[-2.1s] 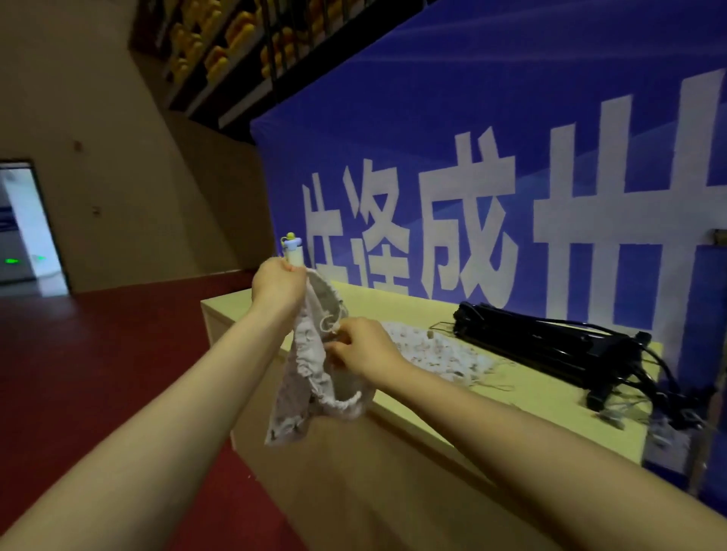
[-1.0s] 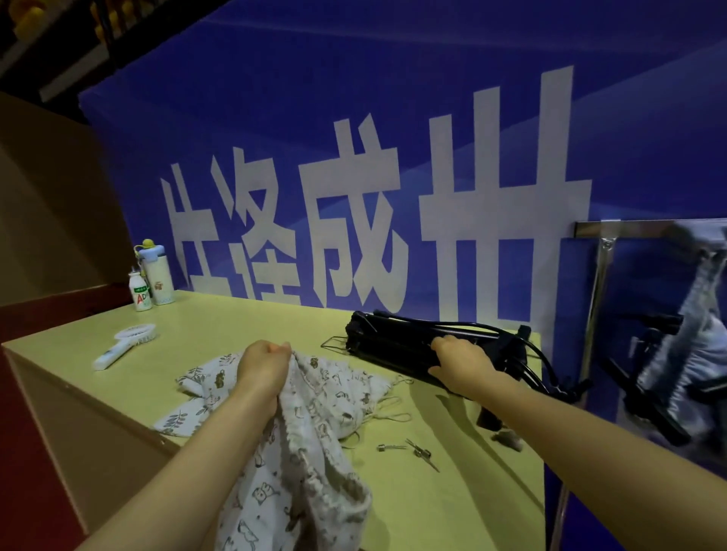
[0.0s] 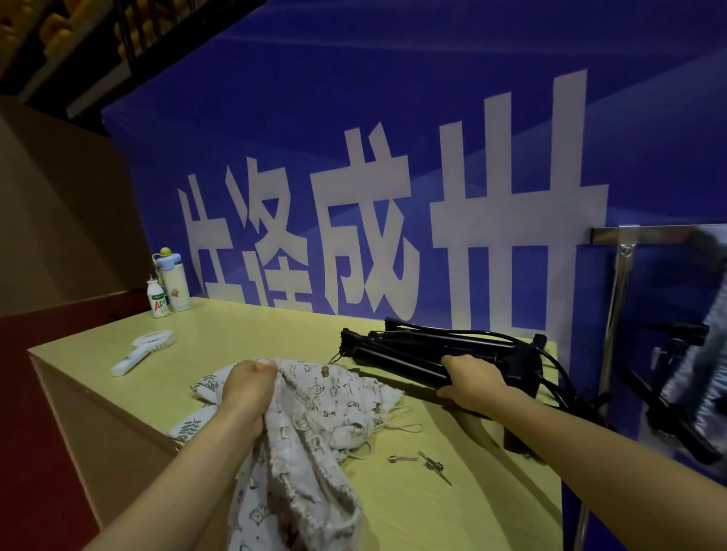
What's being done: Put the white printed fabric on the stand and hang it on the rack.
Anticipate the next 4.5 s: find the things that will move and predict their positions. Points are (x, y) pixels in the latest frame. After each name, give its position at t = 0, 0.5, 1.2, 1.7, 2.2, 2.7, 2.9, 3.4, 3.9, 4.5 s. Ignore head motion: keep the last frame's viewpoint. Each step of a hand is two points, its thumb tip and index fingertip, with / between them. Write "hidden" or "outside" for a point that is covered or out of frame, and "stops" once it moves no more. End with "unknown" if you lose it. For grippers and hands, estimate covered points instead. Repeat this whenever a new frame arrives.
white cat-print drawstring bag: (293, 477) (295, 474) (290, 484) (312, 474) (299, 483) (254, 500) (223, 495) (230, 497) (268, 469) (200, 422)
black hand air pump: (423, 364) (423, 366) (432, 346) (422, 313) (438, 260) (383, 306) (357, 341) (358, 358) (356, 357) (366, 329)
left hand: (270, 362)/(271, 377) (281, 361)/(283, 375) (273, 361)/(274, 378) (310, 358)/(327, 362) (290, 351)/(306, 356) (214, 356)/(234, 359) (198, 361)/(215, 361) (244, 335)/(247, 331) (350, 362)/(333, 326) (344, 353)/(321, 334)
right hand: (436, 386)/(442, 372) (430, 387)/(434, 377) (430, 353)/(438, 353) (416, 323)/(427, 320) (434, 271)/(448, 263) (393, 317)/(393, 295) (382, 349)/(374, 319) (393, 361)/(374, 327) (385, 357)/(365, 330) (414, 334)/(405, 266)

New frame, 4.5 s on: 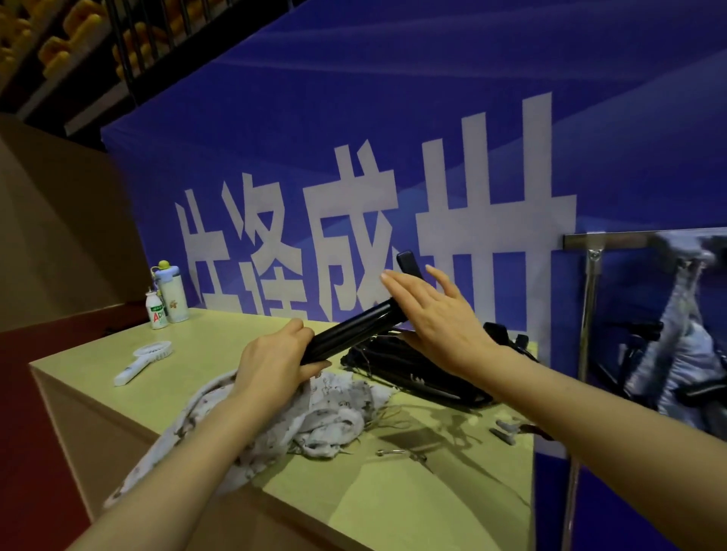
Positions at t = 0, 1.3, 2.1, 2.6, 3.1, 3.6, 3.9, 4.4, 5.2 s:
white cat-print drawstring bag: (204, 420) (300, 458) (242, 496) (193, 501) (268, 476) (248, 502) (245, 503) (243, 510) outside
black hand air pump: (352, 332) (314, 328) (257, 311) (184, 298) (155, 297) (211, 364) (201, 380) (203, 390) (321, 391)
left hand: (334, 355)/(314, 338) (328, 331)/(312, 347) (279, 313)/(266, 317) (203, 291)/(199, 291) (192, 320)/(188, 319) (210, 343)/(195, 333) (182, 340)/(179, 357) (198, 329)/(196, 355) (323, 286)/(288, 349)
right hand: (398, 336)/(388, 275) (515, 329)/(497, 308) (312, 385)/(320, 382) (264, 410)/(241, 393) (332, 358)/(300, 359) (246, 356)/(221, 325) (236, 352)/(216, 322) (239, 333)/(234, 337) (391, 318)/(395, 343)

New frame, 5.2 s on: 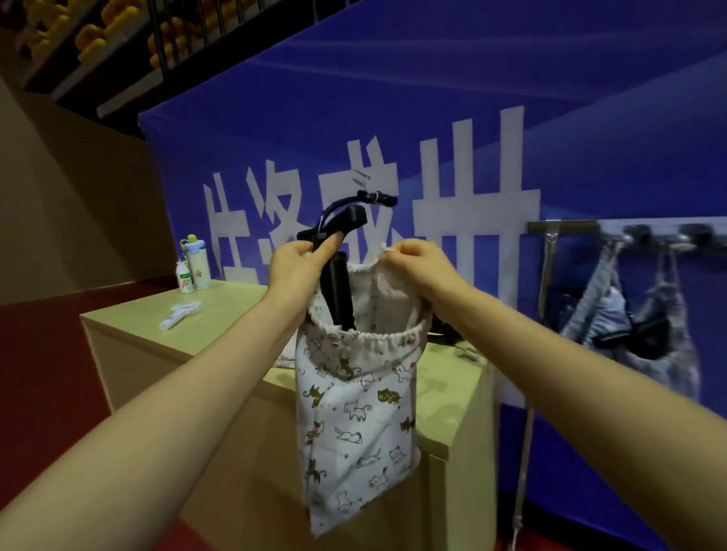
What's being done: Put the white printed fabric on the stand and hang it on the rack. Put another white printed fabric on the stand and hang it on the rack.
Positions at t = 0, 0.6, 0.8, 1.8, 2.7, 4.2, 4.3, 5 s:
white cat-print drawstring bag: (358, 409) (682, 449) outside outside (725, 360) hidden hidden hidden
black hand air pump: (336, 290) (633, 324) (688, 334) (702, 341) (693, 364) hidden hidden hidden
white cat-print drawstring bag: (336, 348) (336, 348) (336, 348) hidden hidden (305, 331) (303, 331) (322, 323)
small metal inflation needle: (402, 373) (402, 373) (402, 373) hidden hidden hidden hidden (384, 322)
left hand: (340, 230)/(319, 263) (625, 275)/(630, 289) (684, 257)/(720, 283) (696, 289)/(704, 305) (680, 316)/(683, 324) (349, 354)/(339, 344) (347, 358)/(336, 348) (308, 296)/(307, 307)
right hand: (380, 255)/(382, 270) (678, 251)/(679, 249) (714, 261)/(714, 266) outside outside (390, 363)/(398, 364) (391, 361)/(399, 365) (391, 326)/(388, 331)

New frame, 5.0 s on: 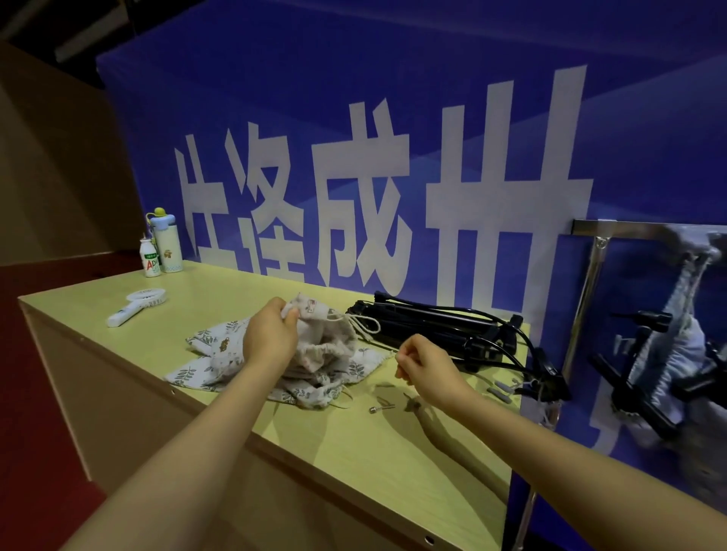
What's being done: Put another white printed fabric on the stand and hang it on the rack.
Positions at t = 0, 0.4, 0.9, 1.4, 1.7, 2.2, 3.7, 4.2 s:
white cat-print drawstring bag: (307, 343) (254, 330) (69, 520) (176, 502) (164, 475) (226, 471) (259, 433) (161, 481)
black hand air pump: (426, 332) (426, 332) (426, 332) (426, 332) (426, 332) (426, 332) (389, 291) (321, 305)
left hand: (290, 305)/(288, 319) (237, 259)/(223, 282) (104, 306)/(66, 339) (167, 372)/(120, 392) (174, 329)/(130, 375) (218, 319)/(200, 357) (233, 305)/(230, 337) (139, 310)/(147, 343)
right hand: (400, 351)/(395, 358) (279, 315)/(276, 327) (182, 454)/(189, 467) (195, 390)/(193, 406) (193, 376)/(193, 386) (262, 337)/(247, 358) (403, 299)/(406, 275) (354, 316)/(345, 283)

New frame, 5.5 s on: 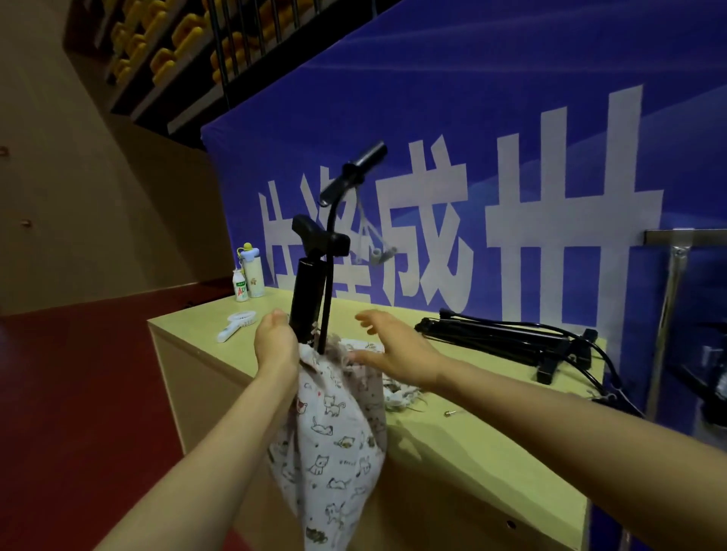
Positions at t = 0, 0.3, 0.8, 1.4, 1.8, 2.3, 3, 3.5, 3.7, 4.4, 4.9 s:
white cat-print drawstring bag: (332, 443) (357, 461) (423, 544) outside outside outside outside outside outside outside outside
black hand air pump: (307, 301) (302, 308) (358, 333) outside outside outside outside outside outside outside outside
left hand: (275, 313)/(295, 318) (290, 328)/(303, 333) (346, 361)/(368, 362) (719, 385)/outside outside outside outside outside outside outside (610, 301)/(633, 319)
right hand: (345, 356)/(354, 318) (338, 350)/(345, 357) (424, 320)/(420, 340) outside outside outside outside outside outside outside (707, 278)/(697, 306)

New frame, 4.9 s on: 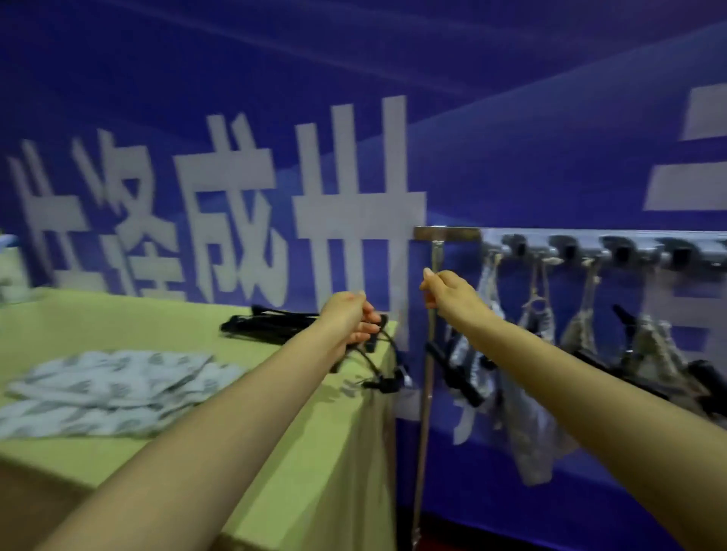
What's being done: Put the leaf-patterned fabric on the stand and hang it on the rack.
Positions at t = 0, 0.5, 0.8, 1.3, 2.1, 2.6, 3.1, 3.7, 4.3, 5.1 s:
leaf-patterned drawstring bag: (119, 377) (6, 390) (33, 384) (59, 378) outside outside outside (36, 451) (83, 433) hidden
black hand air pump: (278, 328) (278, 328) (278, 328) (278, 328) (278, 328) (278, 328) (278, 328) (266, 332) (288, 335) (192, 310)
small metal inflation needle: (260, 407) (260, 407) (264, 402) (265, 397) (1, 362) hidden hidden hidden hidden hidden
left hand: (359, 292)/(371, 309) (139, 379)/(127, 400) (150, 383)/(131, 393) (144, 385)/(147, 392) outside outside outside (112, 317)/(98, 333) (135, 340)/(123, 351) unknown
right hand: (422, 269)/(420, 293) (254, 398)/(269, 386) (262, 398)/(273, 399) (268, 383)/(275, 385) (15, 361)/outside outside outside (252, 337)/(269, 327) (287, 345)/(296, 334) (206, 321)/(214, 299)

